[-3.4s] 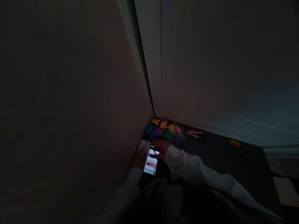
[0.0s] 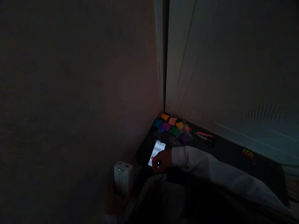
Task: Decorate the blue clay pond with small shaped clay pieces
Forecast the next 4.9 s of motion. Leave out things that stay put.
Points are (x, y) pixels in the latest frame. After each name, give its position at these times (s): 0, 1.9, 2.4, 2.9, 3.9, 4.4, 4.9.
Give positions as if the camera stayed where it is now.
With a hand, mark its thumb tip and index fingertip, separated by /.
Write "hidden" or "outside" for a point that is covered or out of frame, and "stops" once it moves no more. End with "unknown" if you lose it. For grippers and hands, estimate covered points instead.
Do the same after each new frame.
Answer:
white power bank: (123, 178) (146, 146) (147, 144) (149, 142) hidden hidden (157, 157)
left hand: (130, 187)/(114, 178) (146, 154)/(141, 147) (146, 153)/(145, 144) (152, 145)/(150, 136) (154, 137)/(152, 134) (156, 136)/(155, 132) (165, 142)/(163, 134)

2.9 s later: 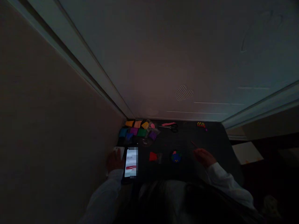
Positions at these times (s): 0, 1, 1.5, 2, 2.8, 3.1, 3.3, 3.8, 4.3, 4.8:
white power bank: (118, 156) hidden hidden (119, 167) stops
small red clay piece: hidden hidden hidden hidden outside (291, 199) (286, 195) (284, 192) stops
left hand: (124, 157)/(119, 150) (125, 149)/(123, 146) (126, 147)/(124, 143) (128, 148)/(126, 142) (282, 203)/(289, 194) (282, 201)/(294, 199) (276, 195)/(290, 199) (269, 190)/(284, 191) (274, 196)/(290, 196) (273, 194)/(289, 193)
right hand: (197, 149)/(195, 150) (203, 151)/(200, 151) (202, 150)/(199, 150) (196, 143)/(196, 144) (295, 196)/outside (292, 201)/outside (287, 197)/outside (291, 195)/outside (290, 196)/outside (289, 195)/outside

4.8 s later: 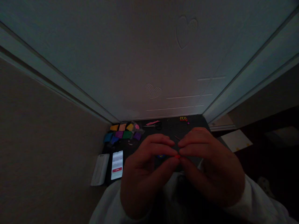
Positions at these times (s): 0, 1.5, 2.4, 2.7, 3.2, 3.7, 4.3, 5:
right hand: (183, 158)/(181, 154) (184, 159)/(181, 158) (186, 159)/(183, 159) (185, 160)/(182, 159) (184, 162)/(182, 159) (185, 162)/(183, 158) (185, 160)/(182, 158) (186, 161)/(182, 161)

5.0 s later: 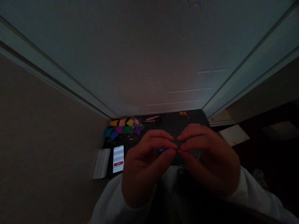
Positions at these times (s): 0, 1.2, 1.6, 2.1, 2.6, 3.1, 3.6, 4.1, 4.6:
small red clay piece: (180, 151) (179, 152) (179, 149) (174, 146) (174, 145) (176, 146) (177, 146) (180, 150) (179, 150)
right hand: (184, 153)/(181, 152) (183, 156)/(181, 154) (183, 152)/(180, 149) (186, 151)/(182, 145) (183, 152)/(180, 144) (181, 150)/(179, 147) (181, 151)/(178, 146) (183, 154)/(180, 151) (183, 155)/(181, 150)

